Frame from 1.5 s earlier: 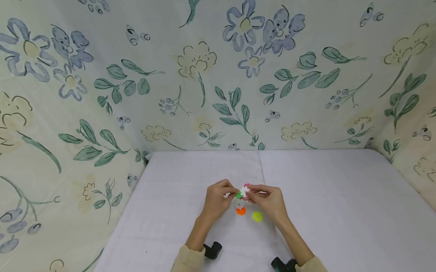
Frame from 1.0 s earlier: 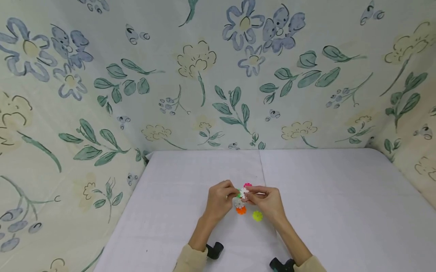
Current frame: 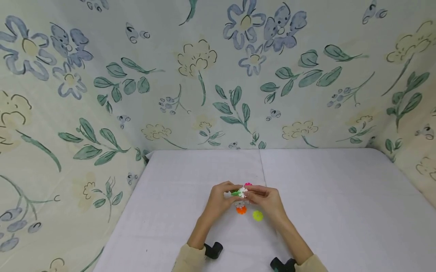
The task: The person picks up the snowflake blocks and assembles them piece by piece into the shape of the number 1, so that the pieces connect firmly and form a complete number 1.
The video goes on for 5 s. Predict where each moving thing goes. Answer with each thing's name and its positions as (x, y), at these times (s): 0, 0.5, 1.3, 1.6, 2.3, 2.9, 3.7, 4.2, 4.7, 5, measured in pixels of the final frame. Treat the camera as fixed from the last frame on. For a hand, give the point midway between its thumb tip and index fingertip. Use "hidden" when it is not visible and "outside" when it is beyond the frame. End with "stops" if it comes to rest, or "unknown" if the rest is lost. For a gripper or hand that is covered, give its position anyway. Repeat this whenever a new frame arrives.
green snowflake block: (236, 193) (232, 193) (233, 193) (233, 191) (231, 190) (231, 187) (225, 191) (219, 190) stops
white snowflake block: (243, 192) (240, 193) (241, 196) (241, 193) (240, 191) (238, 188) (232, 189) (226, 190) stops
white snowflake block: hidden (248, 199) (249, 193) (248, 190) (246, 189) (244, 187) (239, 189) (233, 189) (234, 192) (235, 193)
left hand: (246, 193) (243, 196) (243, 197) (242, 195) (241, 192) (241, 189) (243, 190) (236, 190) stops
right hand: (250, 191) (254, 198) (254, 193) (254, 190) (252, 189) (250, 187) (251, 187) (247, 197) (243, 204) (244, 204)

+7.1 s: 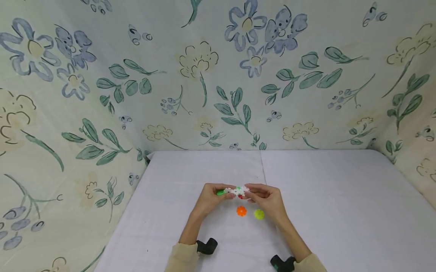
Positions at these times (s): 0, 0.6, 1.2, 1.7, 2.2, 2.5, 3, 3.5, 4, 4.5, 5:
white snowflake block: (228, 190) (230, 192) (228, 193) (222, 191) stops
white snowflake block: (236, 192) (237, 194) (235, 193) (229, 191) (226, 191) (227, 192) stops
white snowflake block: (244, 191) (243, 193) (241, 191) (236, 191) (233, 192) (234, 193) (234, 194) stops
orange snowflake block: (241, 211) (241, 211) (241, 211) (241, 211) (241, 211) (241, 210) (241, 213) (244, 200) (245, 193) stops
right hand: (250, 191) (250, 193) (248, 191) (249, 191) (247, 203) (245, 210) (243, 214) (247, 201) (249, 194) stops

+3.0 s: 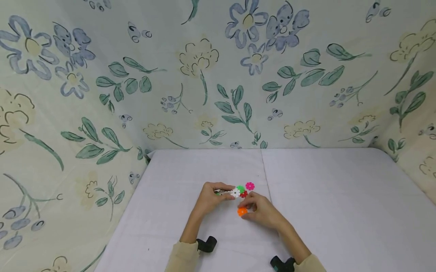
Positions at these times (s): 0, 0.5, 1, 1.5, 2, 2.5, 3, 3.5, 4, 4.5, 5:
orange snowflake block: (242, 212) (245, 199) (246, 192) (245, 194) (245, 194) (244, 194) (243, 194) (241, 194) (237, 191) stops
right hand: (244, 213) (248, 199) (250, 193) (250, 193) (251, 193) (249, 193) (249, 192) (249, 191) (263, 184) (255, 185) (254, 190)

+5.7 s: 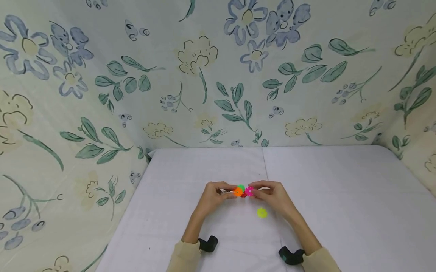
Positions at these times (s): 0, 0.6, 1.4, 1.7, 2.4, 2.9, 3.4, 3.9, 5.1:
white snowflake block: (231, 190) (230, 189) (229, 190) (229, 190) (228, 191) (225, 193) (219, 190) stops
orange snowflake block: (238, 192) (238, 190) (237, 192) (236, 191) (236, 193) (232, 193) (226, 190) stops
pink snowflake block: (249, 191) (247, 188) (244, 191) (242, 192) (242, 191) (239, 194) (233, 190) stops

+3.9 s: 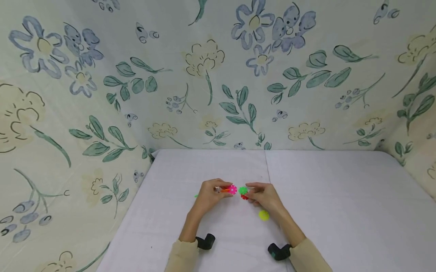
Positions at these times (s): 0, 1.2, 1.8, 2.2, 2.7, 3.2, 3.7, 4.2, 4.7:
left hand: (237, 191) (240, 193) (242, 195) (242, 195) (242, 196) (244, 194) (249, 196) (247, 196) (244, 195)

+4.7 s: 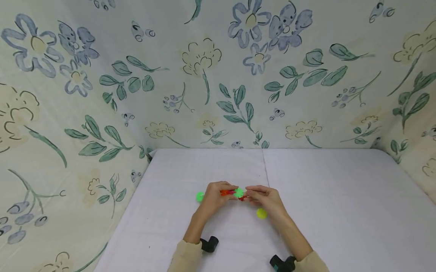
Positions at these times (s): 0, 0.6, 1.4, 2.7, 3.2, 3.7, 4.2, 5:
orange snowflake block: (224, 193) (215, 189) (216, 191) (220, 192) stops
pink snowflake block: (231, 192) (222, 189) (223, 191) (227, 192) stops
green snowflake block: (239, 193) (230, 189) (230, 191) (235, 193) stops
left hand: (242, 194) (232, 190) (233, 193) (238, 194) (238, 194) (239, 194) (240, 195) (246, 193)

